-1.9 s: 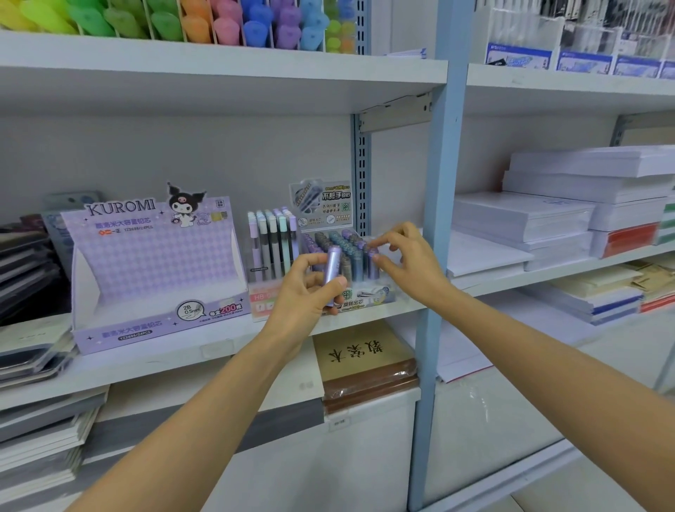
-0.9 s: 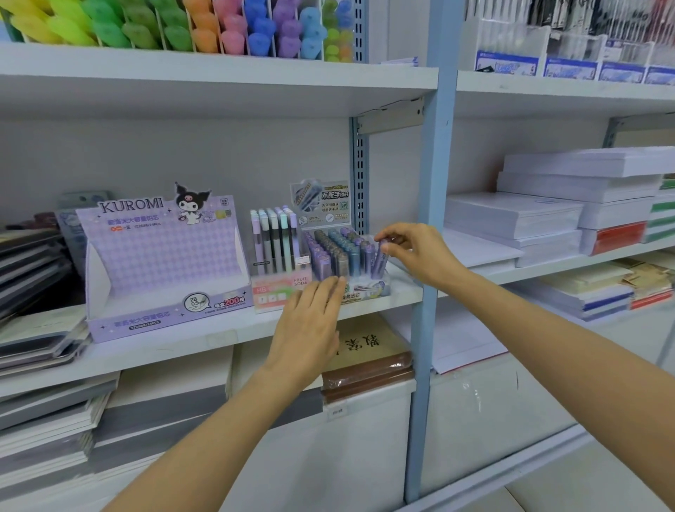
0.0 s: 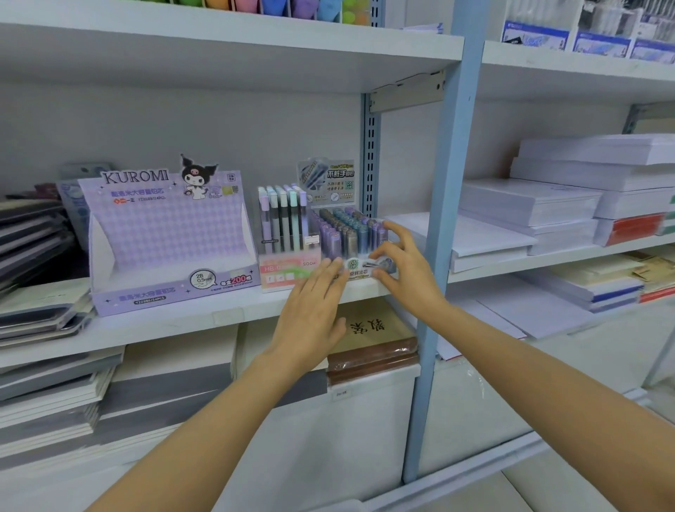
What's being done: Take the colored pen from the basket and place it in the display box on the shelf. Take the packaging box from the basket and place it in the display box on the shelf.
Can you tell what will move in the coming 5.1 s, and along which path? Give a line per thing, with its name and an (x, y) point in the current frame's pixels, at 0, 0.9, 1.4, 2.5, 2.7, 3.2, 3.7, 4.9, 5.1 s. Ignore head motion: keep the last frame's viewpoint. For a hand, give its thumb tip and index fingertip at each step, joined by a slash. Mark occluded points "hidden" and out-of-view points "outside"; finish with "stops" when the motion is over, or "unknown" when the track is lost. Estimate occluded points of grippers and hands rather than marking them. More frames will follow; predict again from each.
purple Kuromi packaging box: hidden outside outside outside outside outside (192, 458) (115, 235) (113, 236)
purple Kuromi packaging box: hidden outside outside outside outside outside (131, 457) outside outside
black box with red holographic artwork: hidden hidden outside outside outside outside (151, 485) (33, 266) (37, 266)
left hand: (344, 310)/(348, 261) outside outside outside outside outside (191, 476)/(175, 460) (54, 256)/(55, 259) (54, 254)/(57, 256)
right hand: (372, 270)/(374, 262) outside outside outside outside outside/(237, 500) (214, 456)/(211, 459) (129, 220)/(125, 207) (121, 219)/(119, 207)

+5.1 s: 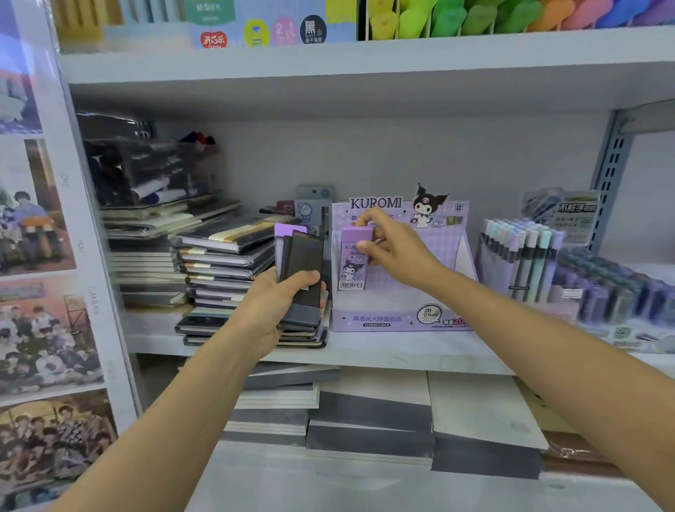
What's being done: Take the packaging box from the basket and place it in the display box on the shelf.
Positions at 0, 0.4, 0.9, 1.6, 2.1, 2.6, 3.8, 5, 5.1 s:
purple Kuromi packaging box: (283, 254) (282, 257) (284, 258) (294, 255) (298, 253) (306, 241) (300, 256) (305, 258) (306, 258)
black box with red holographic artwork: (304, 280) (300, 284) (303, 285) (319, 286) (390, 267) (471, 260) (410, 259) (396, 268) (399, 268)
black box with blue-purple holographic artwork: (288, 268) (287, 269) (290, 269) (300, 266) (312, 281) (333, 271) (325, 278) stops
left hand: (318, 271)/(316, 273) (320, 274)/(317, 274) (322, 275)/(318, 276) (331, 280)/(327, 273) (341, 274)/(332, 269) (337, 222)/(353, 246) (331, 271)/(334, 262) (335, 276)/(338, 266) (337, 276)/(339, 267)
right hand: (359, 243)/(360, 231) (359, 242)/(359, 231) (372, 245)/(376, 233) (346, 224)/(345, 225) (382, 238)/(381, 219) (407, 255)/(393, 255) (396, 240)/(397, 227) (395, 250)/(390, 231) (397, 251)/(391, 228)

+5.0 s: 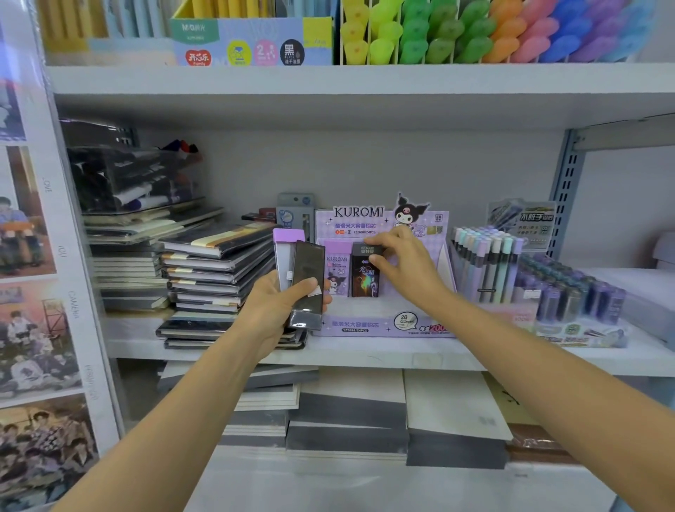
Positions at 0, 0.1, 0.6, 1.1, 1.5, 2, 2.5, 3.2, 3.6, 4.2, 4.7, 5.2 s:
purple Kuromi packaging box: (285, 263) (286, 263) (315, 258) (314, 260) (305, 248) (301, 260) (306, 276) (309, 280) (328, 278) (367, 254) (349, 263) (332, 269)
black box with red holographic artwork: (365, 270) (367, 270) (413, 287) (413, 287) (413, 287) (413, 287) hidden hidden hidden hidden hidden hidden
black box with blue-purple holographic artwork: (307, 285) (308, 285) (351, 271) (362, 245) (358, 268) (391, 244) (370, 265) (366, 274) (366, 286) stops
left hand: (314, 280)/(317, 270) (315, 280)/(318, 271) (344, 273)/(337, 269) (308, 222)/(347, 254) (344, 265)/(335, 258) (320, 273)/(322, 266) (321, 289)/(319, 278) (325, 293)/(322, 279) (345, 300)/(339, 280) (343, 275)/(351, 274) (334, 352)/(335, 304) (329, 358)/(331, 311)
right hand: (371, 255)/(367, 237) (373, 256)/(367, 235) (369, 238)/(364, 224) (389, 257)/(378, 250) (374, 267)/(369, 287) (402, 227)/(404, 214) (379, 247)/(380, 236) (372, 262)/(371, 249) (350, 236)/(345, 221) (369, 216)/(382, 222) (355, 241)/(352, 236) (325, 245)/(326, 236)

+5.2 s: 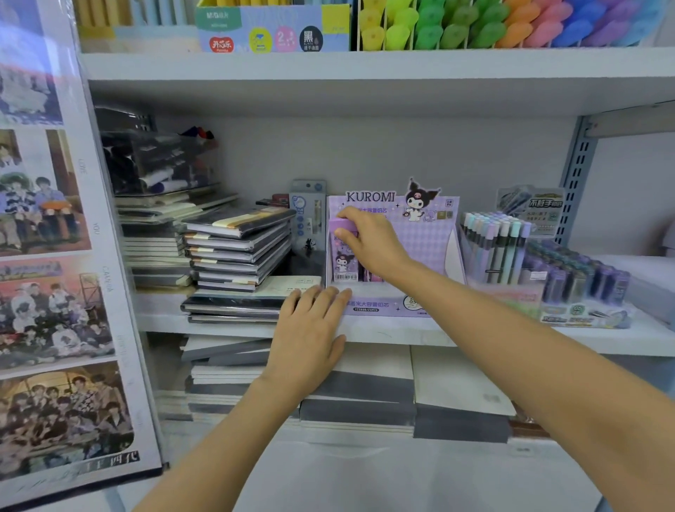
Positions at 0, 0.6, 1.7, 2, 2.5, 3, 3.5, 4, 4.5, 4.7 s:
left hand: (342, 334)/(344, 291) (343, 331)/(346, 288) (344, 331)/(346, 289) (345, 330)/(347, 286) (344, 329)/(347, 287) (345, 361)/(359, 334) outside outside outside outside
right hand: (338, 228)/(339, 220) (355, 228)/(355, 218) (351, 233)/(352, 223) (342, 234)/(346, 221) (355, 246)/(344, 218) (376, 295)/(364, 278) outside outside outside outside

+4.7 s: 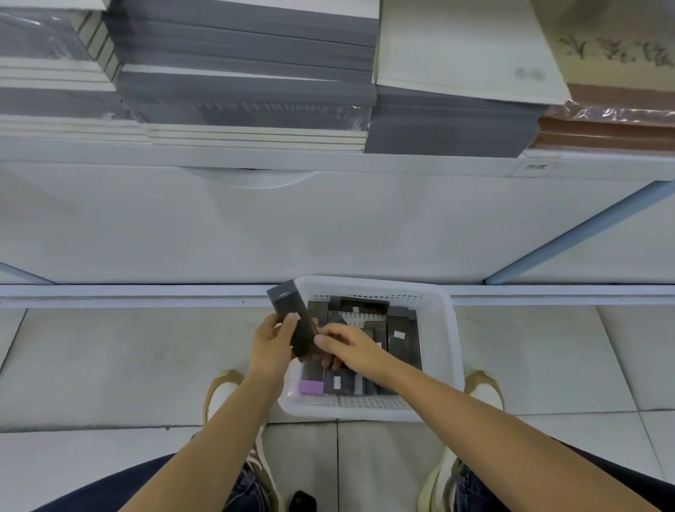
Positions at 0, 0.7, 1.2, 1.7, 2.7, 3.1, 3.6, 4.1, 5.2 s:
purple Kuromi packaging box: (313, 372) (320, 353) (329, 350) (346, 319) hidden hidden hidden hidden hidden
black box with orange holographic artwork: (292, 316) (275, 342) (297, 321) (292, 311) hidden hidden hidden hidden hidden
left hand: (292, 317)/(297, 315) (279, 329)/(274, 327) (315, 304)/(322, 303) (330, 303)/(318, 292) unknown
right hand: (316, 338)/(311, 343) (321, 324)/(327, 315) (320, 305)/(309, 297) (359, 273)/(336, 253) unknown

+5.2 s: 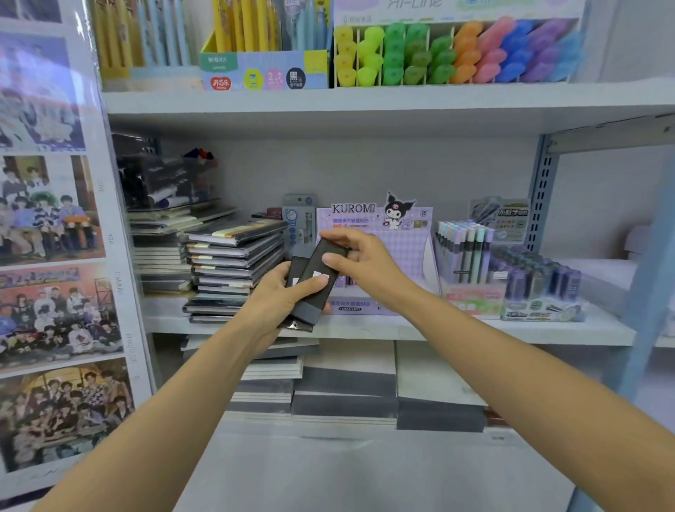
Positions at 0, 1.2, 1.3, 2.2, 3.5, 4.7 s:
black box with orange holographic artwork: (319, 281) (355, 278) (362, 285) (362, 258) (371, 271) hidden
black box with purple holographic artwork: (298, 283) (324, 288) (331, 291) (314, 279) (355, 275) (360, 265)
left hand: (327, 277)/(321, 269) (353, 275)/(335, 266) (360, 282)/(344, 269) (327, 267)/(327, 262) (361, 278)/(351, 265) (351, 332)/(349, 284)
right hand: (326, 256)/(321, 234) (372, 269)/(363, 262) (368, 256)/(371, 231) (369, 245)/(366, 230) (359, 246)/(350, 234) (369, 261)/(354, 233)

